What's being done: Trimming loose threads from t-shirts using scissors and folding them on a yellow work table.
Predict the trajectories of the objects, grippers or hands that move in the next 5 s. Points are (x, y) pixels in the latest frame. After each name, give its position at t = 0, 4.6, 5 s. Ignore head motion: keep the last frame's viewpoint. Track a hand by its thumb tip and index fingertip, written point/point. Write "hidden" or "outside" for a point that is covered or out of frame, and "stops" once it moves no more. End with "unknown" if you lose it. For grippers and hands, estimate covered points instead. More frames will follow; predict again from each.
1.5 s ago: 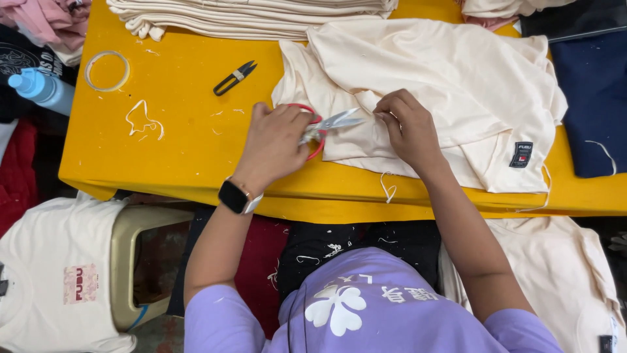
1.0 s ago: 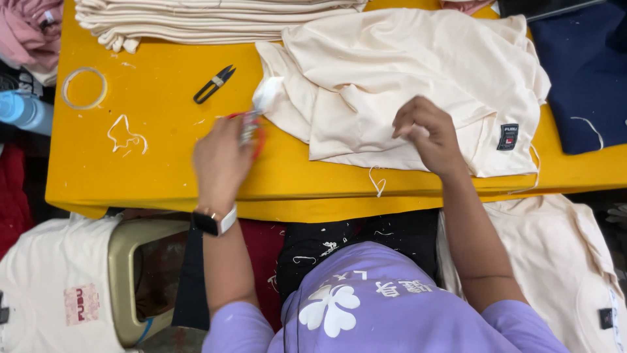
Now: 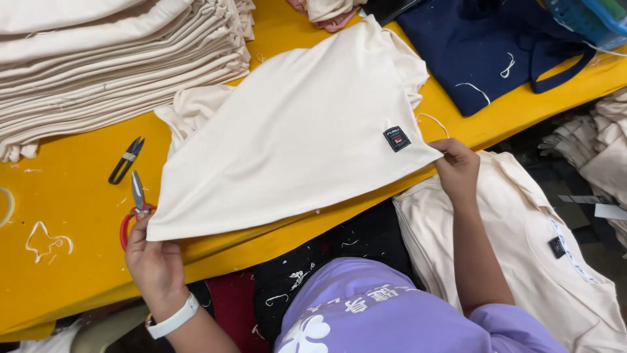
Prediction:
cream t-shirt: (299, 137) (215, 170) (196, 170)
left hand: (162, 224)/(150, 216) (168, 181)/(135, 178) (154, 187)/(124, 186)

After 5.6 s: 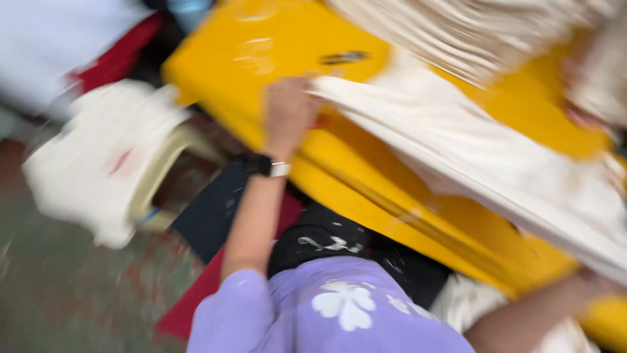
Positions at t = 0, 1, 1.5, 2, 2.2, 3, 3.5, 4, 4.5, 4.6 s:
red-handled scissors: (307, 104) (307, 104) (298, 104) (354, 125) (402, 186) (426, 203) (445, 168) (469, 166) (460, 172) (434, 159)
cream t-shirt: (470, 152) (471, 143) (475, 146) (472, 147) (472, 145) (475, 145) stops
left hand: (320, 98)/(314, 80) (372, 52)/(361, 43) (277, 117)/(270, 106) (336, 142)/(344, 119) (382, 204)/(394, 177) (401, 218)/(414, 200) (450, 193)/(453, 177) (453, 186)/(461, 172) (447, 190)/(453, 177) (439, 184)/(438, 169)

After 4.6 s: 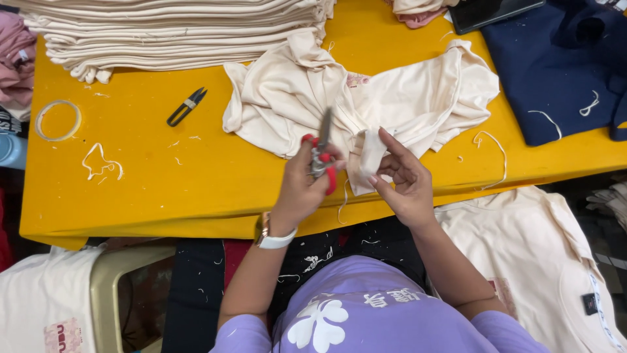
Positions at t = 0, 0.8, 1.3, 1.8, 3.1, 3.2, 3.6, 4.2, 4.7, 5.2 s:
red-handled scissors: (321, 155) (328, 182) (308, 179) (309, 199) (284, 189) (275, 184) (314, 167) (337, 204) (349, 213) (354, 211)
cream t-shirt: (359, 106) (359, 106) (359, 108) (358, 106) (355, 113) (357, 113) (367, 116) stops
left hand: (345, 168)/(336, 156) (312, 200)/(318, 184) (338, 193)/(324, 183) (329, 212)/(318, 203) (315, 204)/(299, 197) (310, 199)/(294, 194) (338, 182)/(326, 179) (359, 218)/(347, 210) (342, 236)/(338, 223) (348, 234)/(347, 216)
right hand: (368, 179)/(383, 136) (374, 179)/(389, 137) (359, 193)/(368, 138) (362, 167)/(370, 141) (360, 138)/(356, 109) (372, 135)/(368, 103) (406, 88)/(445, 52) (371, 182)/(378, 163) (376, 192)/(399, 153) (376, 191)/(398, 155)

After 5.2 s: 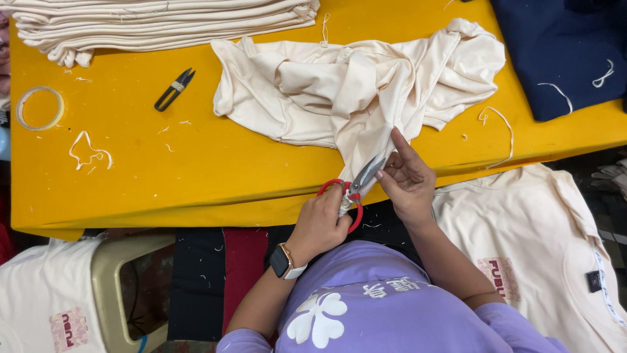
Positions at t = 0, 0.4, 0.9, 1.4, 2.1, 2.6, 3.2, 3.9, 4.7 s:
red-handled scissors: (352, 193) (354, 191) (357, 191) (357, 188) (361, 186) (365, 184) (366, 184) (366, 185) (373, 181)
left hand: (345, 216)/(344, 199) (347, 216)/(346, 197) (349, 217)/(347, 199) (349, 213)/(349, 195) (354, 211)/(354, 194) (356, 209)/(356, 191) (359, 211)/(358, 193) (360, 212)/(358, 194) (364, 210)/(362, 191)
right hand: (374, 172)/(396, 133) (380, 169)/(400, 134) (380, 170)/(397, 138) (380, 168)/(396, 134) (390, 163)/(402, 138) (388, 166)/(403, 137) (393, 164)/(408, 138) (394, 163)/(408, 138) (390, 167)/(411, 131)

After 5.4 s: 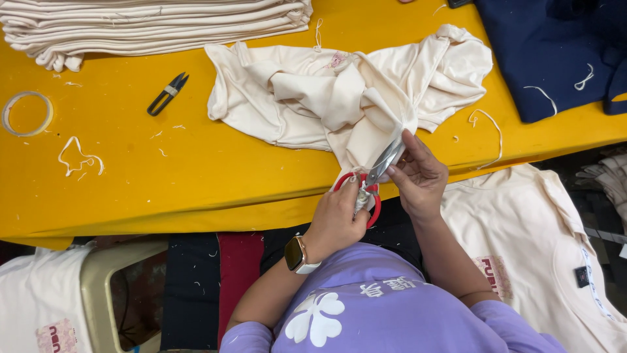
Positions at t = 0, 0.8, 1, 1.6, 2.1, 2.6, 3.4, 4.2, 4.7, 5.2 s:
red-handled scissors: (369, 184) (367, 187) (370, 184) (368, 185) (367, 185) (362, 185) (366, 183) (366, 182) (350, 177) (332, 202)
left hand: (362, 211)/(361, 192) (360, 214)/(359, 196) (363, 213)/(360, 194) (362, 211)/(360, 194) (362, 212)/(360, 194) (357, 213)/(356, 196) (360, 212)/(359, 194) (362, 208)/(360, 190) (363, 195)/(357, 181) (345, 222)/(339, 210)
right hand: (388, 168)/(409, 134) (392, 164)/(409, 137) (388, 168)/(411, 132) (386, 169)/(407, 131) (384, 168)/(404, 133) (382, 171)/(404, 131) (386, 167)/(407, 130) (381, 169)/(402, 130) (391, 158)/(383, 117) (353, 130)/(376, 106)

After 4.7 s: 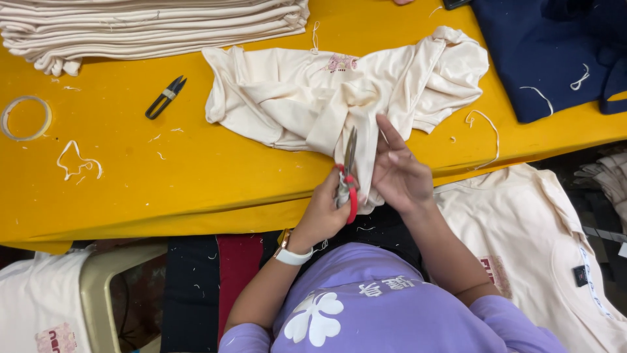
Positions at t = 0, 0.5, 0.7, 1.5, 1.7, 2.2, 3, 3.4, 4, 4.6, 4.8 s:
red-handled scissors: (348, 178) (330, 205) (298, 198) (311, 194) (315, 199) (326, 200) (340, 195) (343, 196) (350, 190) stops
left hand: (361, 197)/(354, 183) (343, 224)/(337, 212) (323, 211)/(313, 201) (331, 208)/(322, 202) (335, 213)/(324, 205) (340, 215)/(329, 205) (336, 218)/(332, 202) (340, 218)/(336, 201) (346, 214)/(342, 191) (343, 216)/(339, 197) (343, 215)/(341, 196)
right hand: (388, 160)/(380, 119) (350, 132)/(373, 108) (385, 131)/(395, 125) (355, 149)/(363, 121) (338, 171)/(341, 146) (357, 170)/(363, 143) (358, 176)/(372, 141) (366, 170)/(375, 143) (368, 170)/(381, 138) stops

